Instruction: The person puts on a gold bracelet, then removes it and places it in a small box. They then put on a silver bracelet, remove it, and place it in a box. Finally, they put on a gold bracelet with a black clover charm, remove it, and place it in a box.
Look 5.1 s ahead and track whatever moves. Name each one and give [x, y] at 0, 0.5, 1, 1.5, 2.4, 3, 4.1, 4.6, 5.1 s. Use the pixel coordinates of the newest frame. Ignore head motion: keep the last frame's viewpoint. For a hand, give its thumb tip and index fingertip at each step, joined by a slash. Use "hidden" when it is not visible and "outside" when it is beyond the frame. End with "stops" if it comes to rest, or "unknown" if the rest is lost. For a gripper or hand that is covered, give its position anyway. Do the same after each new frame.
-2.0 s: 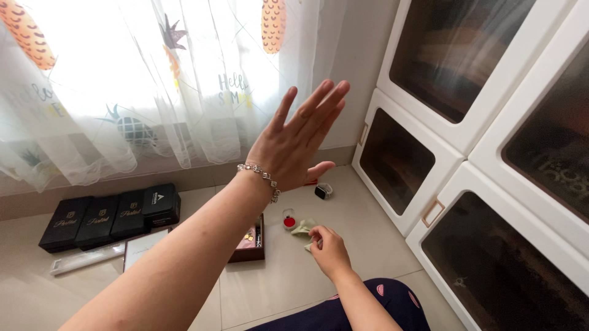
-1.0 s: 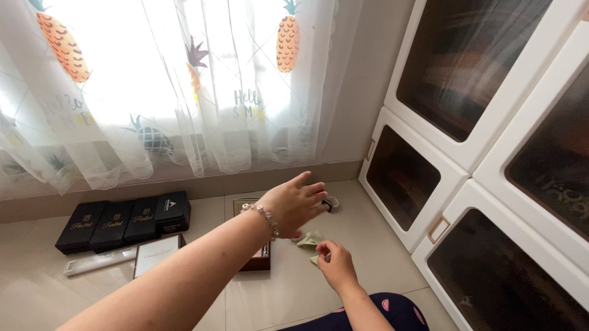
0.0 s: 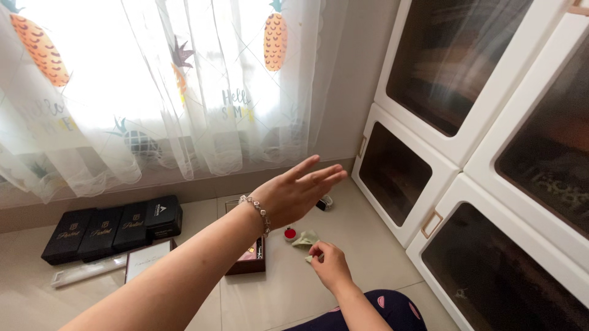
silver link bracelet: [259, 208] [257, 190] [249, 185] [260, 203] [270, 199] [267, 200] [265, 197] [290, 179] [321, 182]
left hand: [315, 195]/[335, 176] [315, 152]/[293, 102] [241, 134]/[297, 157] [326, 180]/[314, 140] [262, 129]/[288, 132] [266, 135]/[283, 137] [273, 153]/[279, 154] [278, 183]/[304, 185] [290, 229]/[285, 214]
right hand: [314, 257]/[312, 254] [315, 257]/[313, 253] [315, 257]/[312, 255] [302, 248]/[299, 247] [287, 207]/[284, 202] [287, 207]/[288, 206] [287, 208]/[279, 195] [326, 164]/[317, 163] [332, 162]/[326, 164]

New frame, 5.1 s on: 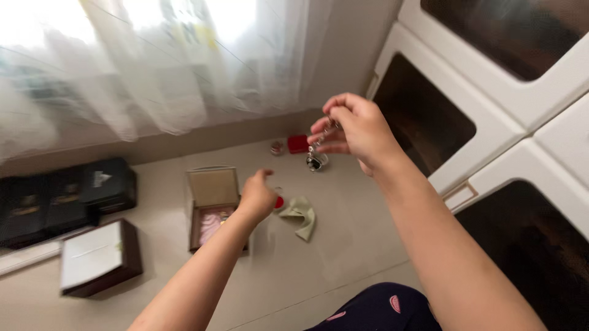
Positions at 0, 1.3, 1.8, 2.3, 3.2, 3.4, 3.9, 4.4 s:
silver link bracelet: [318, 142] [329, 84] [346, 82] [344, 105] [327, 139] [322, 135] [318, 134] [312, 135]
small clear box with red lining: [278, 201] [311, 149] [318, 150] [327, 148] [326, 143] [325, 142] [321, 141] [311, 136]
left hand: [275, 193]/[268, 173] [299, 137]/[301, 125] [307, 136]/[309, 122] [315, 133]/[316, 119] [309, 129]/[313, 118] [310, 129]/[314, 115] [294, 109]/[311, 111] [301, 134]/[300, 105]
right hand: [336, 110]/[326, 113] outside outside [377, 44]/[361, 50] [341, 127]/[334, 117] [332, 134]/[330, 120] [325, 166]/[318, 106] [312, 165]/[312, 100]

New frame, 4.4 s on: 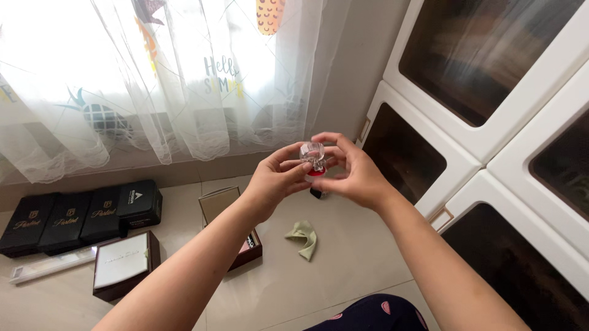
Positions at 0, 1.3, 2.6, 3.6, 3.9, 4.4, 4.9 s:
silver link bracelet: [315, 165] [306, 164] [299, 158] [281, 176] [288, 185] stops
small clear box with red lining: [314, 165] [308, 165] [299, 162] [283, 178] [291, 187] stops
open brown wooden jewelry box: [243, 246] [243, 246] [243, 246] [243, 246] [243, 246] [245, 242] [255, 242]
left hand: [306, 164]/[306, 145] [301, 168]/[305, 150] [290, 172]/[286, 156] [267, 192]/[265, 181] [252, 212]/[259, 206] [233, 242]/[233, 229] [236, 239]/[238, 229]
right hand: [314, 184]/[315, 142] [311, 175]/[312, 140] [305, 171]/[307, 153] [284, 184]/[288, 169] [267, 215]/[267, 215] [251, 248]/[253, 228] [257, 231]/[262, 226]

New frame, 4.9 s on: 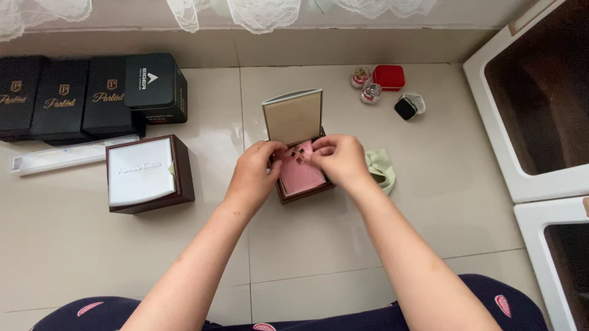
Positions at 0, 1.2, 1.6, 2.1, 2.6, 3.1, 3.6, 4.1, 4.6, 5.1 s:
open brown wooden jewelry box: [301, 167] [321, 262] stops
pink jewelry packet: [300, 169] [328, 115] [342, 118] [492, 171] hidden hidden [434, 180] [395, 150] [408, 164] [398, 163]
gold bracelet with black clover charms: [298, 155] [327, 133] [337, 136] hidden hidden hidden hidden hidden [382, 124] [367, 149]
left hand: [279, 162]/[283, 148] [303, 127]/[305, 120] [311, 126]/[314, 117] [373, 104]/[378, 89] [437, 138]/[419, 97] [305, 105]/[337, 146] [304, 85]/[382, 129] [368, 94]/[299, 45] [326, 72]/[355, 51] [352, 85]/[378, 58]
right hand: [307, 154]/[313, 147] [358, 112]/[341, 106] [365, 122]/[350, 116] [465, 163]/[467, 123] [577, 135]/[581, 122] [573, 104]/[551, 106] [464, 147]/[452, 140] [408, 154]/[400, 144] [375, 153]/[379, 136] [384, 150]/[380, 128]

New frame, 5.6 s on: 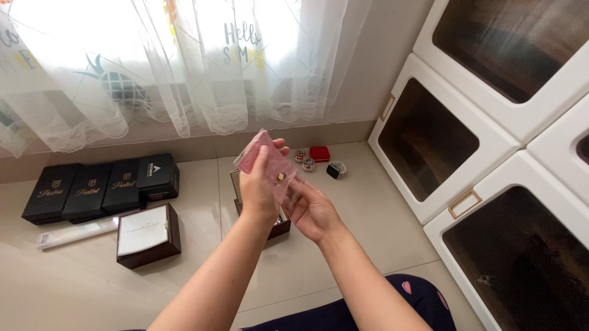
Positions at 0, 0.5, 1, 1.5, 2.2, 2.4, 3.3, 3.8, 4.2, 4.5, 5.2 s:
pink jewelry packet: [270, 167] [245, 201] [265, 224] stops
gold bracelet with black clover charms: [281, 177] [301, 196] [299, 169] [308, 158] [289, 163] [291, 161] [307, 266] [324, 269] [320, 222] [295, 158] [287, 168]
left hand: [264, 149]/[267, 136] [236, 193]/[237, 195] [291, 145]/[311, 157] [302, 148]/[315, 163] [265, 134]/[286, 126] [263, 139]/[281, 131] [380, 259]/[374, 250] [420, 311]/[405, 296] [483, 253]/[450, 236] [449, 83]/[432, 102] [345, 72]/[347, 87]
right hand: [295, 181]/[285, 171] [306, 180]/[303, 173] [312, 155]/[299, 144] [346, 139]/[333, 136] [311, 180]/[297, 178] [311, 165]/[306, 164] [312, 187]/[299, 194] [291, 195]/[283, 197] [304, 171]/[298, 167] [324, 163]/[315, 151] [315, 193]/[326, 186]

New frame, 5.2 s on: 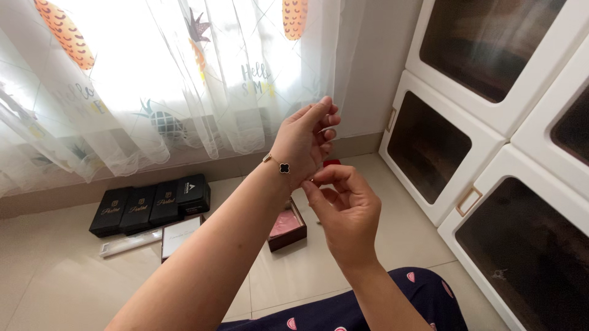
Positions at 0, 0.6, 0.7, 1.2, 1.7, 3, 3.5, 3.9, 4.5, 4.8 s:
gold bracelet with black clover charms: [284, 168] [284, 171] [285, 172] [288, 176] [286, 177] [284, 180] [285, 180] [282, 181] stops
left hand: [326, 99]/[331, 109] [318, 98]/[323, 108] [317, 98]/[323, 107] [310, 99]/[316, 109] [313, 105]/[317, 114] [310, 110]/[314, 119] [309, 111]/[313, 120] [309, 112]/[313, 120] stops
right hand: [305, 186]/[313, 180] [299, 192]/[300, 182] [297, 192]/[299, 184] [295, 189]/[296, 183] [298, 196]/[299, 190] [294, 198]/[295, 196] [295, 197]/[297, 195] [296, 196]/[297, 195] [290, 201]/[293, 199] [289, 199]/[292, 196]

